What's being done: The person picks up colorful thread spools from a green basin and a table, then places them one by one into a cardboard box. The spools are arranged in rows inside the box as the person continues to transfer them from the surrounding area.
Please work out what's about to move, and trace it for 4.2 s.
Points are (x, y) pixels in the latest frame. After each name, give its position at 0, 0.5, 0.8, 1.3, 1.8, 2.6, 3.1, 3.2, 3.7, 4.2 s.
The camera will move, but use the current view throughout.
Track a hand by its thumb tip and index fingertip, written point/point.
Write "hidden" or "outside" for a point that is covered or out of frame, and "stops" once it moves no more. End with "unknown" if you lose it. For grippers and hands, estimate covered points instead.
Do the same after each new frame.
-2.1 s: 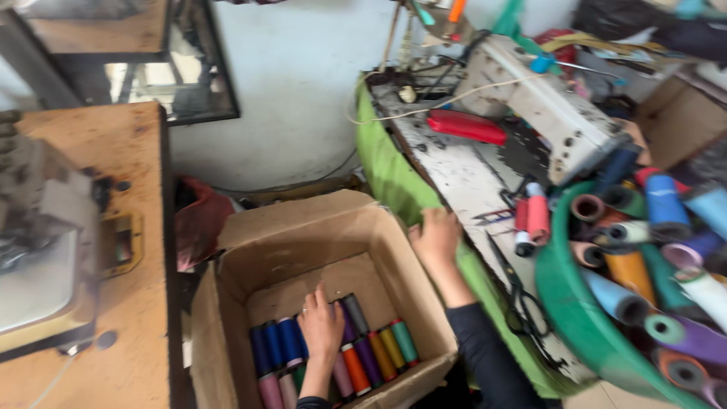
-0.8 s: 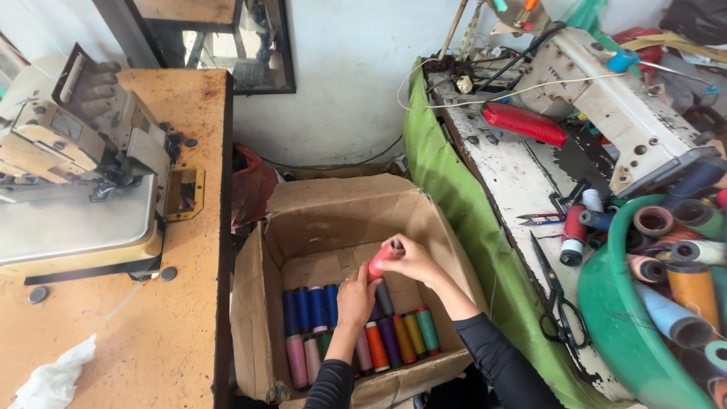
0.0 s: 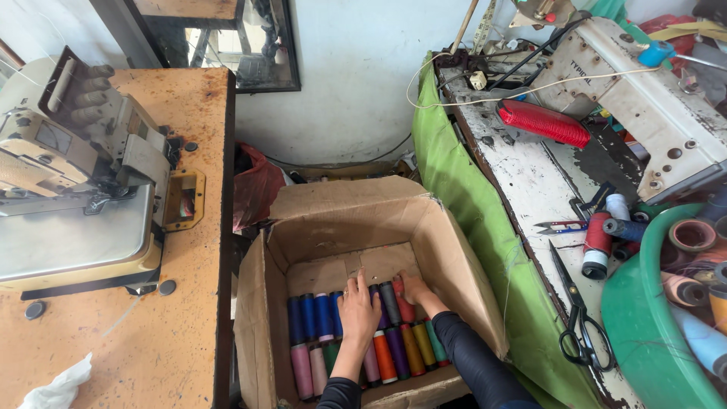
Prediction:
dark red thread spool: (598, 233) (598, 233) (598, 233) (595, 220) (413, 277) (412, 280) (412, 270) (396, 267) (345, 284) (327, 309)
slim pale blue thread spool: (594, 264) (594, 264) (594, 264) hidden hidden (419, 306) (413, 284) (412, 280) (376, 308) (398, 296)
left hand: (375, 296)/(360, 268) (375, 297)/(362, 271) (377, 300)/(368, 274) (378, 300)/(371, 274) (378, 302)/(369, 276) (380, 300)/(371, 273) (379, 300)/(370, 276) (379, 294)/(364, 276) (332, 267)/(339, 268) (309, 290)/(317, 291)
right hand: (395, 294)/(396, 273) (395, 267)/(408, 260) (518, 231)/(529, 220) (564, 242)/(592, 229) (413, 283)/(423, 269) (427, 308)/(426, 301) (404, 280)/(421, 258) (409, 264)/(408, 266) (374, 325)/(389, 317) (401, 327)/(397, 305)

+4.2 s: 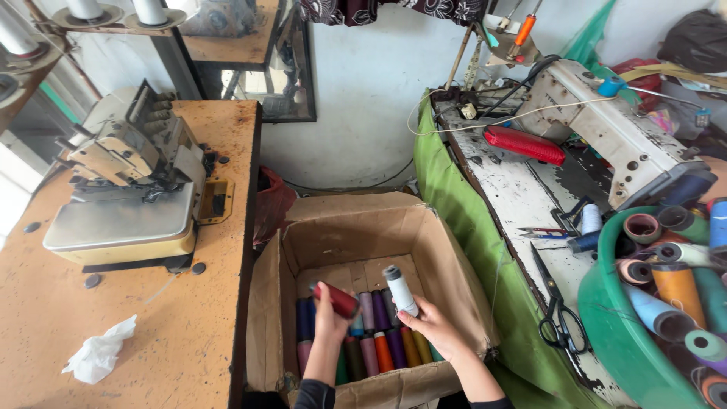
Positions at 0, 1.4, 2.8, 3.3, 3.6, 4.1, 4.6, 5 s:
dark red thread spool: (336, 300) (413, 274) (426, 303) stops
slim pale blue thread spool: (400, 292) (362, 309) stops
white thread spool: (591, 219) (591, 219) (597, 217) (504, 184) (383, 245) (335, 264) (325, 287) (322, 289)
navy blue thread spool: (585, 242) (585, 242) hidden (497, 233) (390, 297) (283, 279) (290, 277) (296, 281)
left hand: (321, 285)/(328, 288) (374, 313)/(357, 289) (398, 304)/(388, 278) (400, 296)/(388, 277) (371, 285)/(383, 277) (296, 291)/(270, 272) (304, 290)/(276, 273) (305, 293)/(270, 276)
right hand: (400, 314)/(398, 299) (412, 278)/(414, 257) (578, 235)/(616, 227) (501, 208)/(524, 193) (389, 265)/(395, 254) (342, 277)/(349, 264) (335, 282)/(328, 265) (322, 276)/(322, 267)

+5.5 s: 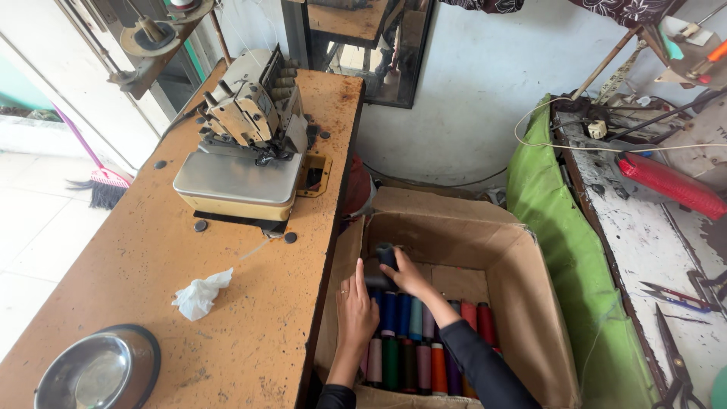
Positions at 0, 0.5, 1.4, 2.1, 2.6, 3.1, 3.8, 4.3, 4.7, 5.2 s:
navy blue thread spool: (386, 259) (376, 264) hidden hidden (388, 275) stops
purple thread spool: hidden hidden outside outside outside (519, 247) (446, 277) (458, 323) (434, 283) (459, 265)
blue and red thread snips: (676, 298) (676, 298) (676, 298) (676, 298) (676, 298) (676, 298) (676, 298) (676, 298) (676, 298) (643, 289)
left hand: (367, 301)/(356, 261) (365, 298)/(356, 261) (441, 277)/(433, 250) outside outside (522, 273)/(511, 242) (447, 290)/(426, 265) (444, 321)/(439, 314) (439, 299)/(441, 279) (466, 281)/(470, 256)
right hand: (379, 266)/(387, 244) (376, 268)/(373, 253) (518, 295)/(538, 270) outside outside (551, 284)/(527, 290) (536, 274)/(527, 296) (490, 277)/(493, 294) (486, 319)/(489, 341) (648, 286)/(645, 277)

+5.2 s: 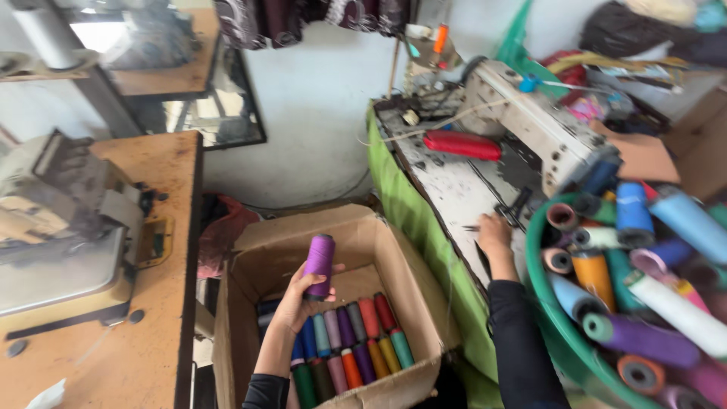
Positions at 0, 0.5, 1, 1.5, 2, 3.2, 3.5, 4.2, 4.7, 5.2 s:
purple thread spool: (319, 266) (297, 269) (297, 281) (324, 278) (302, 279) (292, 275) (311, 274) (285, 276) (299, 281) (297, 278)
blue and red thread snips: (479, 228) (434, 201) (463, 208) (474, 216) (486, 225) stops
left hand: (320, 277)/(326, 255) (299, 279)/(305, 259) (298, 294)/(306, 272) (324, 287)/(331, 270) (297, 286)/(314, 274) (302, 286)/(286, 280) (302, 308)/(284, 289) stops
right hand: (485, 225)/(482, 219) (429, 200)/(433, 200) (457, 218)/(473, 202) (450, 246)/(455, 218) (315, 287)/(316, 287) (302, 286)/(311, 282) (321, 284)/(311, 262) (292, 290)/(275, 274) (280, 293)/(284, 280) (291, 292)/(286, 274)

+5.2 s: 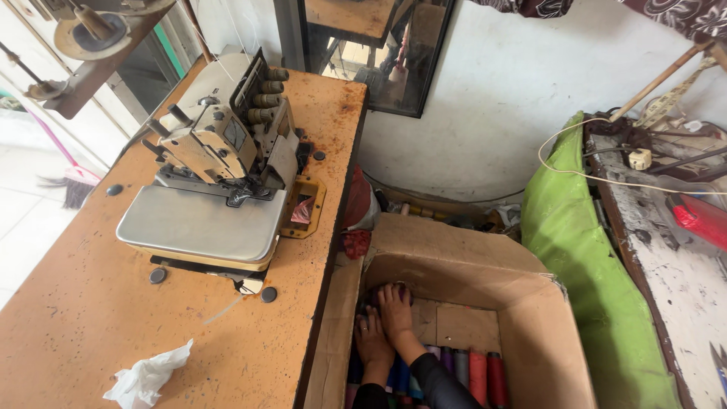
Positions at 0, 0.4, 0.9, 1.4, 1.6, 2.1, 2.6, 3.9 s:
large sky blue thread spool: outside outside outside outside outside outside outside (537, 388)
left hand: (394, 334)/(374, 306) (391, 332)/(373, 305) (389, 333)/(370, 303) (483, 337)/(469, 297) outside/(662, 356) outside outside (507, 379)/(513, 388)
right hand: (382, 306)/(383, 283) (394, 304)/(390, 284) (394, 314)/(382, 282) (515, 352)/(537, 327) outside outside outside outside/(525, 392)

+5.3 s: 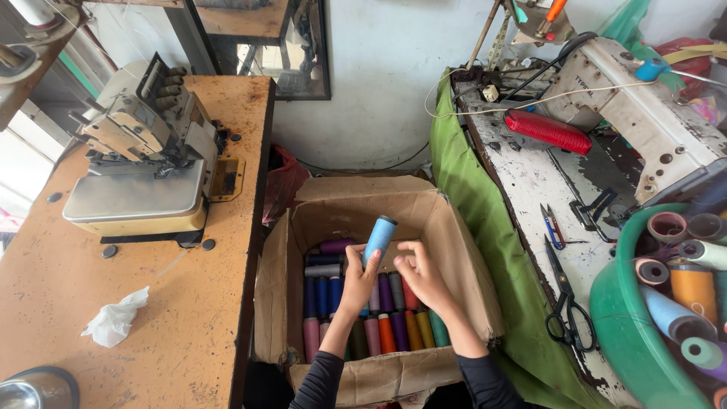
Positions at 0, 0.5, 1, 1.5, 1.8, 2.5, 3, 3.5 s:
large sky blue thread spool: (378, 242) (389, 272) (356, 243) (364, 257) (360, 248) (364, 266) (363, 266) hidden
left hand: (377, 251)/(371, 251) (385, 274)/(376, 257) (343, 243)/(344, 243) (335, 292)/(335, 262) (340, 296)/(335, 263) (334, 297)/(335, 263) (330, 296)/(333, 261) (389, 258)/(383, 226)
right hand: (397, 262)/(401, 252) (386, 254)/(393, 254) (367, 246)/(369, 254) (365, 268)/(365, 244) (354, 252)/(364, 234) (368, 270)/(371, 259) (402, 264)/(413, 254) (415, 249)/(428, 234)

